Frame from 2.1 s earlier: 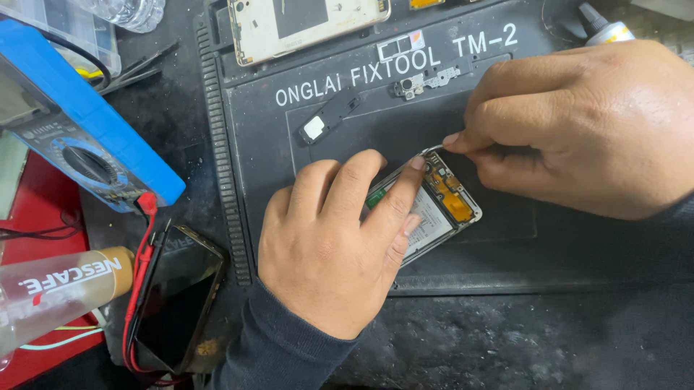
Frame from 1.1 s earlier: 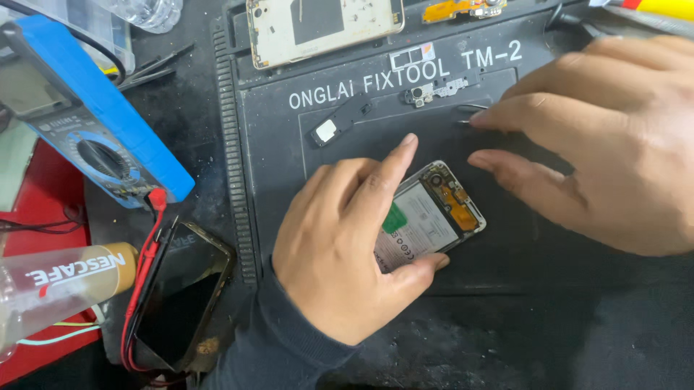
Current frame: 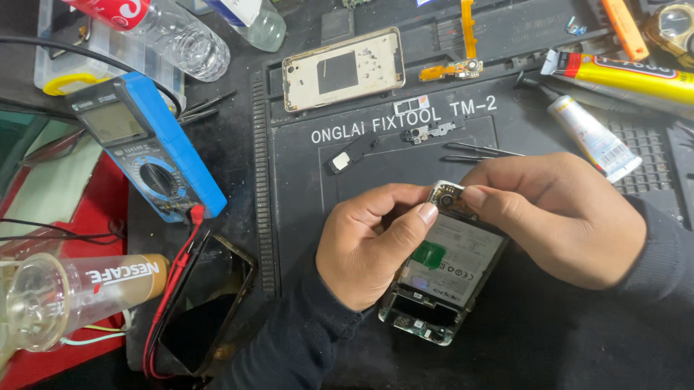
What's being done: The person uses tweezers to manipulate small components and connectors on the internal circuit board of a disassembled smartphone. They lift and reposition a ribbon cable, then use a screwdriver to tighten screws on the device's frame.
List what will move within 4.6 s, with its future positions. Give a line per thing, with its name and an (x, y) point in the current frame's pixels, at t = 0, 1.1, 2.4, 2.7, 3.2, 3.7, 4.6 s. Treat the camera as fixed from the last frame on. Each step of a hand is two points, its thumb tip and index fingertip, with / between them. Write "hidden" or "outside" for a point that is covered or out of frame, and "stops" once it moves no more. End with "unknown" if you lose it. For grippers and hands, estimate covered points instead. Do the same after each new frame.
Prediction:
disassembled smartphone: (442, 263) (464, 257) (450, 245) (439, 249) (438, 253) (441, 245) (450, 241)
left hand: (431, 213)/(444, 198) (461, 222)/(458, 184) (423, 208)/(428, 183) (416, 210)/(438, 184) (416, 217)/(434, 201) (422, 215)/(434, 178) (430, 230)/(442, 192)
right hand: (466, 189)/(471, 228) (466, 189)/(460, 198) (458, 196)/(443, 204) (448, 211)/(428, 206) (448, 237)/(434, 219) (457, 226)/(431, 209) (476, 225)/(449, 209)

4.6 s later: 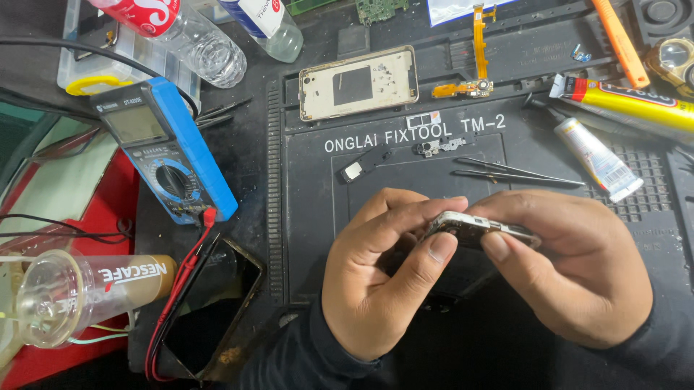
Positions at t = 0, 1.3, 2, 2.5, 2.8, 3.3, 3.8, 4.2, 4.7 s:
disassembled smartphone: (464, 253) (440, 235) (381, 222) (362, 212) (368, 214) (373, 216) (377, 218) stops
left hand: (447, 242)/(459, 206) (425, 226)/(407, 167) (380, 258)/(409, 165) (365, 229)/(397, 177) (399, 281)/(420, 186) (409, 300)/(424, 193) (389, 312)/(440, 198) (392, 300)/(437, 196) (411, 309)/(443, 202)
right hand: (490, 238)/(462, 223) (500, 189)/(466, 197) (470, 283)/(431, 262) (433, 301)/(441, 284) (458, 296)/(440, 290) (455, 296)/(431, 286) (465, 290)/(444, 290) (458, 296)/(430, 291) (439, 312)/(441, 286)

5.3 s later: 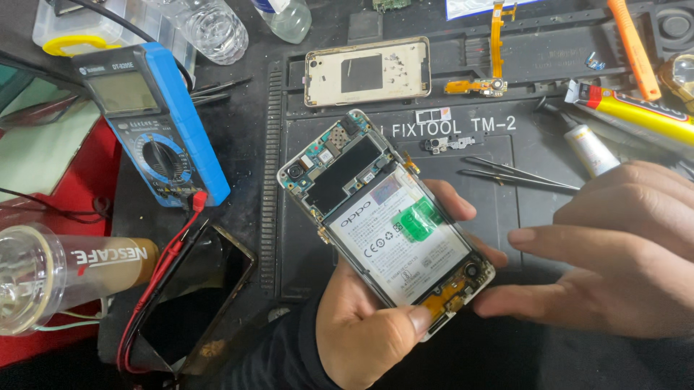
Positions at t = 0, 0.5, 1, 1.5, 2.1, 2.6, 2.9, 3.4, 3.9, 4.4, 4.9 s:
disassembled smartphone: (385, 221) (381, 220) (387, 214) (384, 211) (383, 207) (383, 203) (381, 200) (383, 209) (383, 208) (380, 213) (398, 208)
left hand: (424, 319)/(433, 194) (428, 315)/(456, 201) (434, 296)/(449, 188) (428, 288)/(442, 184) (432, 282)/(458, 189) (441, 277)/(459, 194) (426, 279)/(429, 176) (436, 293)/(460, 198) (444, 283)/(450, 188) (439, 289)/(434, 181) (431, 265)/(427, 172)
right hand: (477, 318)/(523, 230) (475, 266)/(484, 237) (484, 266)/(479, 236) (483, 247)/(464, 241) (486, 264)/(459, 247) (472, 265)/(450, 255) (469, 261)/(478, 221) (490, 270)/(521, 247) (478, 255)/(522, 246) (486, 252)/(495, 230) (491, 243)/(512, 212)

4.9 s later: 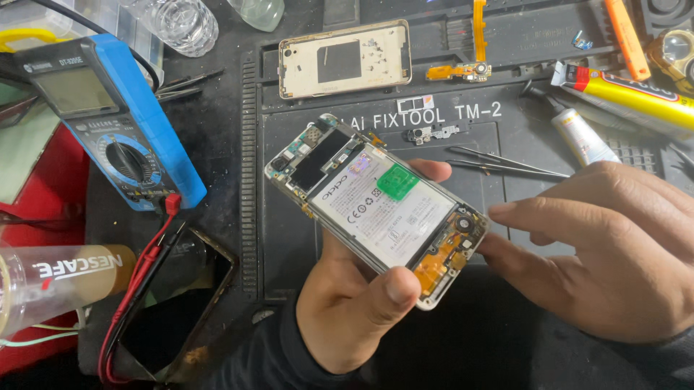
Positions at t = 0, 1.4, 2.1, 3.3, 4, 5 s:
disassembled smartphone: (375, 209) (416, 214) (283, 187) (407, 208) (409, 224) (409, 216)
metal tweezers: (509, 165) (509, 165) (537, 150) (493, 147) stops
black speaker module with silver square: hidden (346, 152) (346, 152) (332, 157) (472, 185) (464, 220)
left hand: (408, 274)/(407, 167) (359, 265)/(476, 230) (254, 231)/(279, 189) (341, 156)/(333, 156) (476, 212)/(455, 132) (452, 226)/(450, 233)
right hand: (479, 238)/(499, 205) (499, 287)/(482, 282) (541, 157)/(558, 151) (422, 250)/(420, 156) (468, 225)/(488, 173) (467, 262)/(471, 205)

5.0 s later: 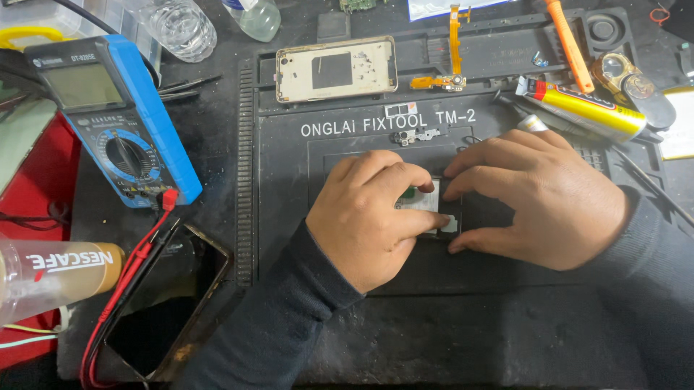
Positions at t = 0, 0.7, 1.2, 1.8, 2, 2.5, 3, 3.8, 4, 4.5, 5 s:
disassembled smartphone: (399, 208) (400, 207) (397, 207) (397, 207) (397, 204) (405, 201) (400, 201) (401, 205) (402, 203) (402, 200) (430, 178)
black speaker module with silver square: (449, 208) (450, 207) (448, 207) (448, 209) (454, 203) (465, 199) (459, 200) (456, 204) (457, 206) (455, 204) (439, 152)
left hand: (438, 214)/(436, 221) (442, 216)/(436, 225) (437, 214)/(436, 223) (432, 221)/(436, 224) (454, 237)/(440, 225) (468, 223)/(450, 221) (467, 219)/(455, 205) (458, 227)/(451, 181) (452, 236)/(451, 181) (428, 234)/(462, 147) (399, 180)/(410, 126)
right hand: (451, 250)/(453, 198) (460, 251)/(454, 176) (456, 242)/(454, 190) (471, 252)/(453, 192) (487, 245)/(497, 167) (493, 244)/(474, 208) (487, 228)/(461, 208) (476, 219)/(465, 208) (462, 218)/(469, 211) (459, 215)/(471, 204) (470, 151)/(456, 142)

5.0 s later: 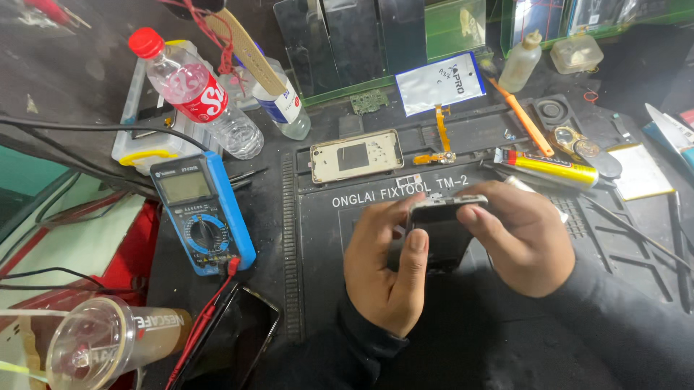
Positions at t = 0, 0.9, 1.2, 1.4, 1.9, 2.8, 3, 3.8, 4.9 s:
disassembled smartphone: (439, 231) (444, 242) (445, 241) (437, 238) (435, 238) (409, 234) (409, 236) (416, 253) (416, 253)
metal tweezers: (487, 206) (487, 206) (487, 206) (487, 206) (487, 206) (487, 206) (487, 206) (495, 194) (509, 200)
black speaker module with silver square: (442, 212) hidden hidden hidden hidden (429, 217) (436, 220) (454, 249) (454, 249)
left hand: (418, 233)/(420, 197) (435, 246)/(438, 223) (438, 238)/(441, 229) (431, 233)/(437, 222) (432, 233)/(435, 216) (443, 242)/(405, 207) (429, 258)/(425, 208) (441, 290)/(441, 237) (462, 273)/(450, 235)
right hand: (466, 209)/(455, 203) (459, 241)/(446, 228) (462, 240)/(450, 226) (478, 227)/(480, 218) (488, 226)/(473, 190) (446, 227)/(451, 230) (444, 229)/(457, 230) (500, 197)/(508, 196) (554, 187)/(556, 158)

